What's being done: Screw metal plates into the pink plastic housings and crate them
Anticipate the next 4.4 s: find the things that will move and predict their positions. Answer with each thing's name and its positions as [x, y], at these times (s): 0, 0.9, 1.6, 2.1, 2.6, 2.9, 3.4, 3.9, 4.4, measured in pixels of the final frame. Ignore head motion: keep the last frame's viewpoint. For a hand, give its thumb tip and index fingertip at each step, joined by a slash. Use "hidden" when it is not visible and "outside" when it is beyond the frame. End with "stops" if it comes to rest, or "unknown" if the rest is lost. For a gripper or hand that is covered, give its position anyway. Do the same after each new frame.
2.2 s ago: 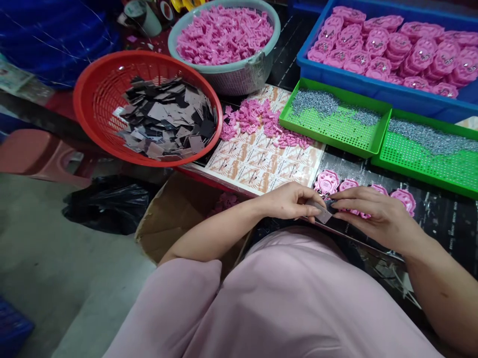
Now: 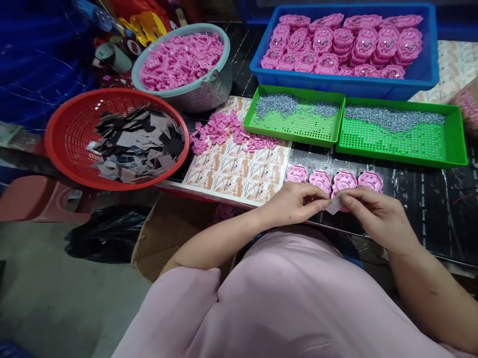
black metal plate: hidden hidden hidden [289, 176] [388, 194] [366, 196] [384, 185] stops
gray metal plate: [335, 204] [341, 196] [343, 201] [343, 201] [343, 201] hidden hidden hidden hidden
left hand: [327, 203]/[329, 204] [303, 197]/[303, 195] [176, 150]/[168, 147] [288, 177]/[283, 172] [359, 193]/[368, 182] [352, 197]/[353, 191] [368, 200]/[363, 191] [374, 191]/[366, 184] [374, 190]/[366, 185]
right hand: [343, 199]/[335, 197] [352, 204]/[348, 195] unknown

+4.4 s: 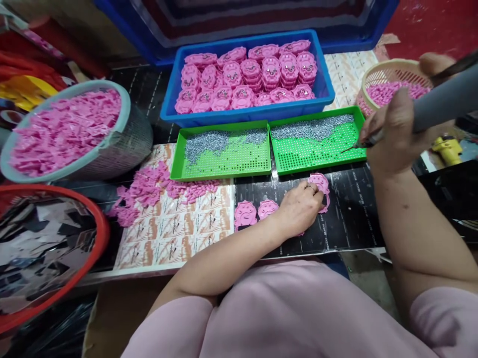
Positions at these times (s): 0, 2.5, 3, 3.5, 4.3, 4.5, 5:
gray electric screwdriver: [441, 105] hidden [399, 94] [401, 122] hidden [423, 123] [382, 97]
left hand: [324, 205]/[318, 200] [324, 203]/[319, 200] [323, 203]/[320, 198] [327, 206]/[320, 199] [323, 204]/[320, 200] [324, 204]/[319, 200] [333, 219]/[322, 197]

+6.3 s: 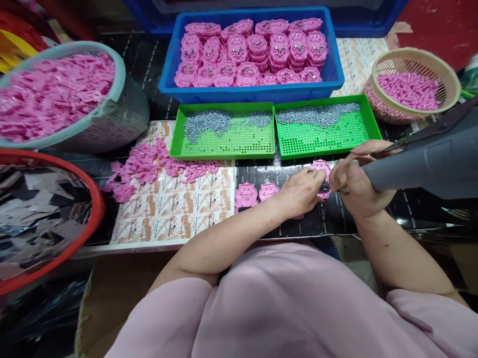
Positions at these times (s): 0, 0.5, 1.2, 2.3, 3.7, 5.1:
gray electric screwdriver: [418, 167] [423, 72] [434, 117] hidden [430, 109] [389, 156]
pink plastic housing: hidden [290, 184] [290, 184] hidden [300, 177] [301, 178]
left hand: [322, 198]/[321, 182] [320, 195]/[321, 189] [316, 192]/[324, 183] [320, 193]/[323, 185] [302, 193]/[299, 184] [300, 187]/[300, 184]
right hand: [342, 169]/[355, 153] [367, 77]/[383, 56] [392, 105]/[405, 80] unknown

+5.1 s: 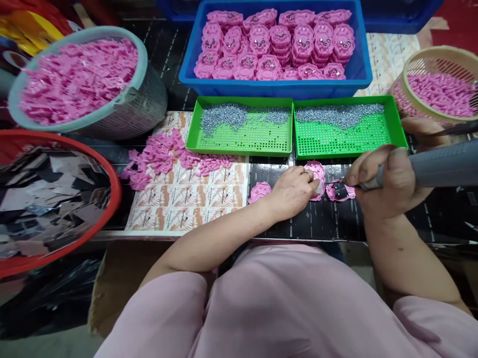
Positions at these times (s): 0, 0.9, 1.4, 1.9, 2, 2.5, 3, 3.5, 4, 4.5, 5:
gray electric screwdriver: [437, 167] [427, 96] [422, 65] [446, 153] [435, 173] [422, 172] [441, 91] [408, 69] [413, 143] [403, 175] [391, 178]
left hand: [314, 189]/[313, 185] [315, 191]/[312, 187] [314, 190]/[314, 186] [315, 191]/[311, 187] [315, 190]/[311, 187] [313, 191]/[310, 188] [316, 192]/[312, 188] [320, 202]/[316, 182] [315, 201]/[312, 183] stops

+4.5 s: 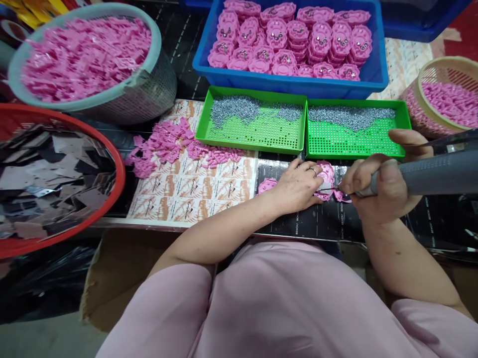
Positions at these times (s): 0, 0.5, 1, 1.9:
gray electric screwdriver: [433, 175] [419, 177] [444, 76] [443, 152]
left hand: [321, 200]/[319, 183] [323, 198]/[321, 183] [323, 203]/[324, 181] [318, 195]/[328, 185]
right hand: [379, 167]/[400, 140] [354, 177]/[373, 156] [394, 69]/[409, 61] [406, 139]/[425, 115]

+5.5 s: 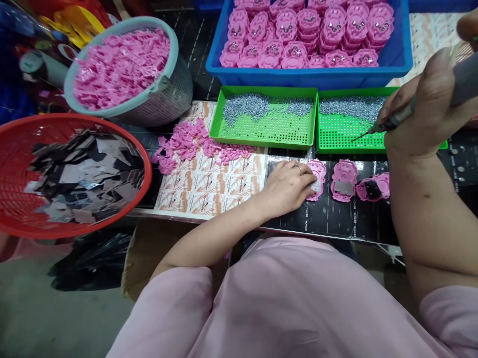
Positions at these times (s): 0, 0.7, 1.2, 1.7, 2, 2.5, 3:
gray electric screwdriver: hidden [463, 50] [429, 39] [424, 110] [425, 152] [415, 154] [445, 77]

